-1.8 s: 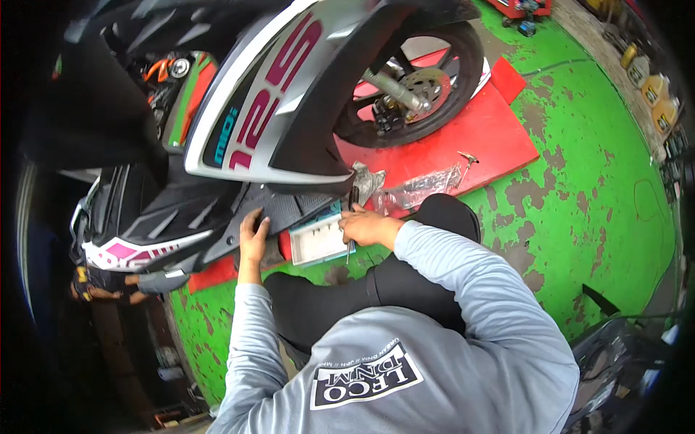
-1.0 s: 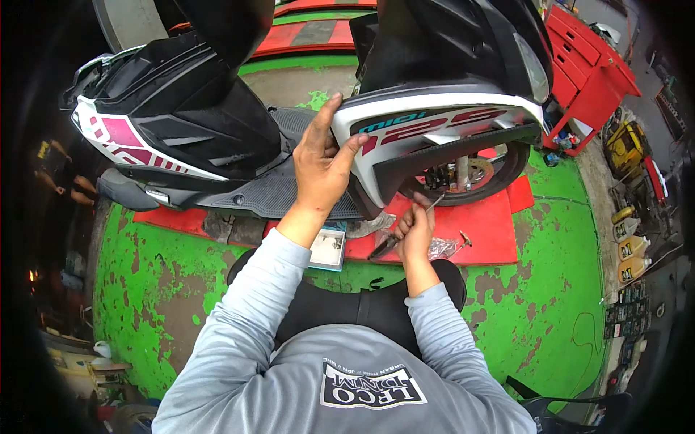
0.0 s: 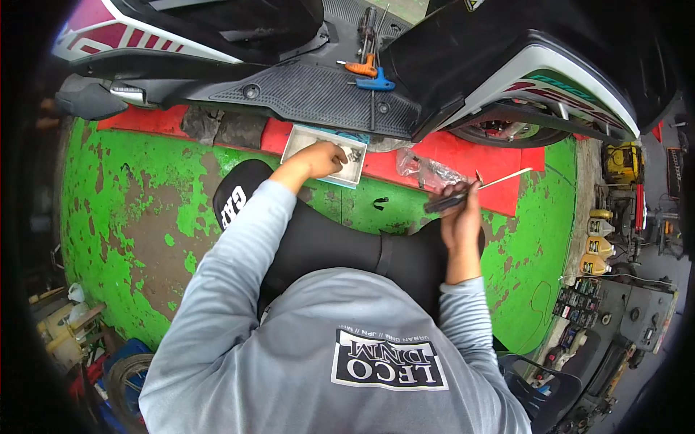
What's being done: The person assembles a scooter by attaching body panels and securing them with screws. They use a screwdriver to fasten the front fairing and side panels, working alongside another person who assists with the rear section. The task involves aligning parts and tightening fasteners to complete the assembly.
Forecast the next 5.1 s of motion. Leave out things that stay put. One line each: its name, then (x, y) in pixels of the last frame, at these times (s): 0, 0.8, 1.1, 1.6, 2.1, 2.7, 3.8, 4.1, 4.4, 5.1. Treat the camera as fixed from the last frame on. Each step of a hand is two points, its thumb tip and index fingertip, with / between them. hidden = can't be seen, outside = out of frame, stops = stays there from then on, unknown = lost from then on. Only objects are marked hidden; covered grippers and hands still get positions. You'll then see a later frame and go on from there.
black-handled screwdriver: (469, 192) (436, 201) (432, 199) (431, 197) (410, 192) (407, 195) (384, 171) (372, 176) (352, 146) (357, 102)
small metal screw: hidden hidden hidden (348, 156) (336, 180) (348, 164) (353, 83) (387, 90) (428, 108) (413, 87)
left hand: (337, 168)/(342, 162) (355, 165)/(352, 158) (353, 165)/(353, 155) (351, 164)/(346, 158) (328, 179)/(334, 174) (347, 153)/(348, 144) (349, 77)/(363, 73) (381, 81)/(392, 82) (412, 106)/(426, 109) (403, 76)/(428, 79)
right hand: (481, 185)/(459, 187) (436, 193)/(427, 200) (431, 189)/(423, 197) (430, 187)/(422, 195) (402, 200)/(410, 182) (421, 211)/(411, 194) (403, 172)/(381, 156) (368, 180)/(367, 168) (344, 147)/(347, 141) (360, 92)/(358, 86)

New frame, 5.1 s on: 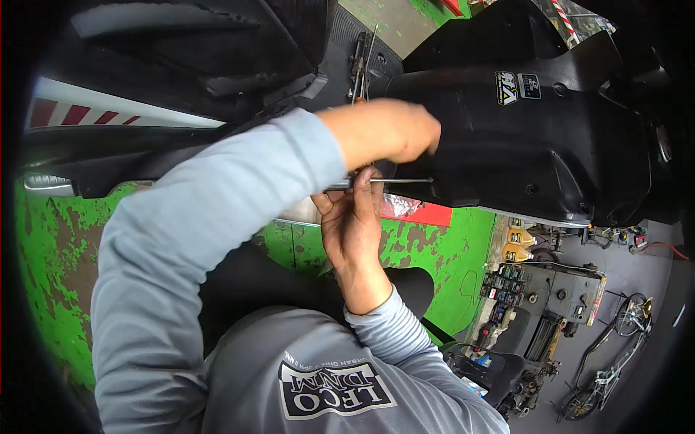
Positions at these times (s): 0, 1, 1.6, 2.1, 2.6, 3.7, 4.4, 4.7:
black-handled screwdriver: (364, 181) (398, 112) (444, 107) (381, 137) (388, 141) (365, 151) (380, 143) (383, 143)
left hand: (408, 148)/(427, 150) (381, 94)/(377, 79) (458, 69)/(431, 51) (393, 136)/(393, 133) (418, 214)/(401, 180) (403, 206)/(400, 177) (397, 207)/(401, 175) (400, 209)/(396, 177)
right hand: (372, 173)/(362, 157) (423, 124)/(398, 109) (449, 133)/(434, 114) (401, 127)/(384, 43) (355, 113)/(350, 85) (332, 127)/(330, 97) (347, 99)/(344, 81) (344, 106)/(341, 79)

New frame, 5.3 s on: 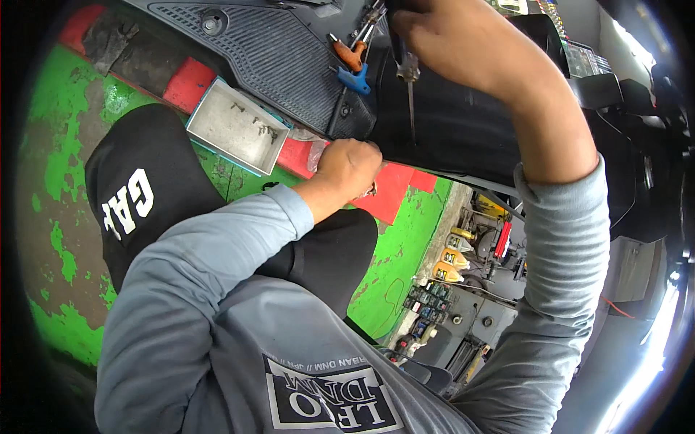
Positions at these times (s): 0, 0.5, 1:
left hand: (375, 163)/(363, 160) (364, 163)/(362, 137) (373, 163)/(372, 143)
right hand: (400, 13)/outside outside (404, 6)/outside

